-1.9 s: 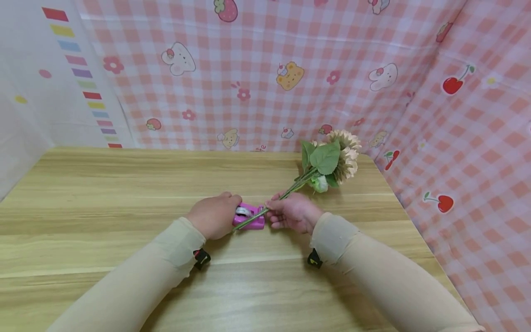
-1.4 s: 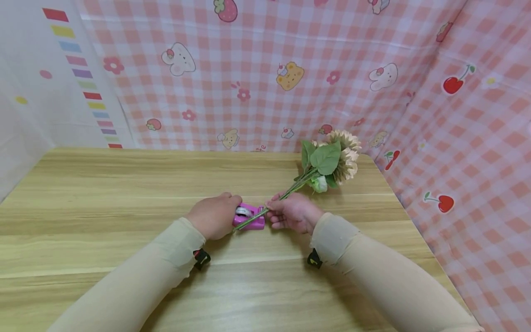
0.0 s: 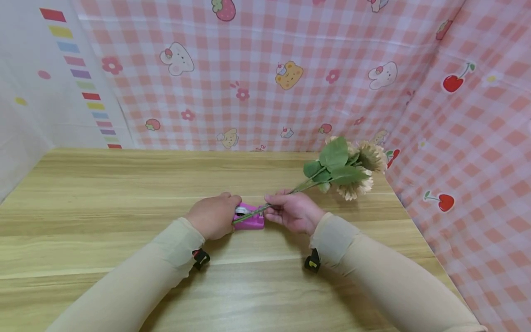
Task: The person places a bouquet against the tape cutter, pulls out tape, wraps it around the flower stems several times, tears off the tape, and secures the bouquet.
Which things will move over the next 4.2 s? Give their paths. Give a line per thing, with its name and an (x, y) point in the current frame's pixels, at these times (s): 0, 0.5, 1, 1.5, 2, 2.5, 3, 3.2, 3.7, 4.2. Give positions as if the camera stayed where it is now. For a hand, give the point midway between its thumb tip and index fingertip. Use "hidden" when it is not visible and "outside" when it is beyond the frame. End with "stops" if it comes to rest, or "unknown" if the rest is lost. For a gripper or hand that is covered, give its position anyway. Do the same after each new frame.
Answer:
bouquet of artificial flowers: (336, 172) (334, 167) (333, 173) (326, 171) (332, 159) (334, 159) (336, 161) (333, 164) stops

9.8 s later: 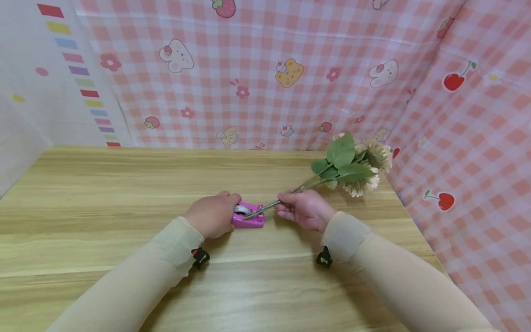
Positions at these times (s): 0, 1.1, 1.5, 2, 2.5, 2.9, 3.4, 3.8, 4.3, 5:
bouquet of artificial flowers: (344, 170) (327, 172) (328, 164) (335, 169) (334, 169) (335, 168) (337, 166) (338, 169) (335, 170) (332, 170)
right hand: (276, 196) (265, 199) (264, 200) (268, 200) (271, 200) (276, 199) (281, 198) (282, 198) (283, 202) (263, 211)

